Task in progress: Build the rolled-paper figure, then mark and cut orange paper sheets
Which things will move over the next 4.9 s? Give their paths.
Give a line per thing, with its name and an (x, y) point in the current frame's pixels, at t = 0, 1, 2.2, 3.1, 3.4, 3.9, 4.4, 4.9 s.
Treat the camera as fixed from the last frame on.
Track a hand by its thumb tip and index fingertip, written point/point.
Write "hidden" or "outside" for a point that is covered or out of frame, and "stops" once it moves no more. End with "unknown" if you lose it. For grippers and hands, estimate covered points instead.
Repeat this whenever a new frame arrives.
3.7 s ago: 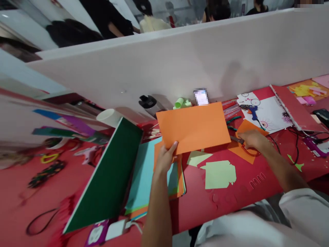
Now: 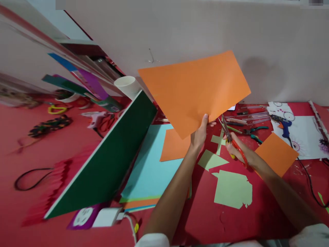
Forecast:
large orange paper sheet: (195, 93) (205, 94) (206, 95) (205, 96) (203, 97) (209, 98) (211, 100) (208, 101)
left hand: (206, 112)/(213, 122) (213, 117)/(218, 125) (214, 118)/(219, 125) (214, 118)/(221, 126) (214, 117)/(219, 125) (219, 118)/(224, 129) (221, 121)/(225, 133) (220, 120)/(224, 130)

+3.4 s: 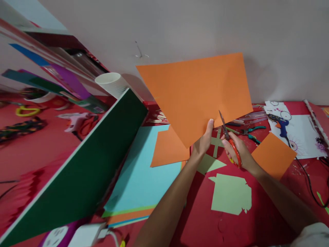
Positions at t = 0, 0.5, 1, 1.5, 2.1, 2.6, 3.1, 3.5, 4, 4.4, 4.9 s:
large orange paper sheet: (198, 96) (204, 97) (206, 100) (203, 101) (198, 108) (203, 109) (201, 119) (200, 120) (206, 118) (211, 113) (212, 110)
left hand: (210, 117)/(215, 126) (216, 119)/(221, 130) (217, 122)/(223, 135) (217, 121)/(221, 131) (220, 122)/(222, 135) (220, 132)/(220, 136) (188, 119)/(187, 111) (184, 121)/(184, 121) (186, 121)/(187, 122) stops

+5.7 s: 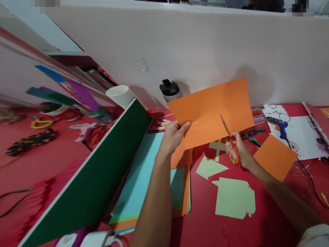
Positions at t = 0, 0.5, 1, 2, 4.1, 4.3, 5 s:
large orange paper sheet: (213, 113) (215, 115) (215, 116) (245, 175) stops
dark green board: (98, 176) (98, 176) (98, 176) (98, 176) (115, 161) (115, 160) (108, 169)
left hand: (191, 124)/(188, 129) (192, 125)/(192, 128) (193, 125)/(192, 127) (206, 147)/(204, 141) (108, 146)/(116, 133) (108, 147)/(116, 133) (187, 156)/(192, 152)

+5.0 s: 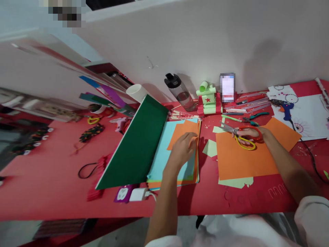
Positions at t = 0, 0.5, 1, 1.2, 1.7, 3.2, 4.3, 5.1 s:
large orange paper sheet: (246, 156) (246, 156) (230, 155) (222, 153) (217, 138) (220, 138) (216, 136) (216, 136)
red and yellow scissors: hidden (244, 121) (253, 121) (263, 129) (263, 134) (268, 134) stops
light green pen: (232, 118) (232, 118) (232, 118) (232, 118) hidden (241, 102) (226, 130) (223, 130)
left hand: (192, 139)/(197, 136) (221, 140)/(220, 134) (209, 138)/(205, 137) (202, 138)/(197, 138) (192, 132)/(188, 131) (195, 131)/(193, 132) (220, 137)/(221, 135) (214, 131)/(218, 127)

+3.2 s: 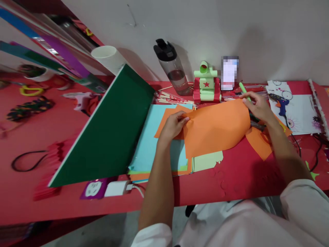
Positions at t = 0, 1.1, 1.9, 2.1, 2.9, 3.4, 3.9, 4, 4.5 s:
light green pen: (245, 93) (227, 120) (224, 119) (225, 122) (230, 123) (230, 137) (230, 138) (230, 137) (229, 134)
left hand: (191, 119)/(187, 120) (219, 127)/(220, 125) (215, 121)/(219, 117) (214, 123)/(218, 124) (217, 128)/(213, 128) (209, 136)/(203, 135) stops
right hand: (243, 99)/(240, 97) (221, 118)/(218, 125) (219, 118)/(223, 127) (221, 123)/(220, 124) (225, 122)/(224, 126) (224, 140)/(225, 141) (224, 142)/(225, 141) (224, 141)/(225, 140) (223, 137)/(224, 137)

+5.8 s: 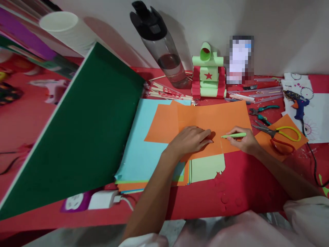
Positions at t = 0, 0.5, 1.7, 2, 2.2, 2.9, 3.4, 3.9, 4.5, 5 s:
light green pen: (234, 136) (234, 137) (234, 131) (232, 129) (233, 129) (233, 126) (231, 126) (231, 122) (231, 124) (231, 119)
right hand: (227, 139)/(227, 137) (227, 140)/(227, 139) (226, 133)/(226, 133) (226, 131)/(226, 131) (226, 130)/(226, 130) (226, 128)/(226, 129) (225, 127)/(225, 128) (225, 124)/(225, 124) (225, 125)/(226, 126) (224, 120)/(224, 120)

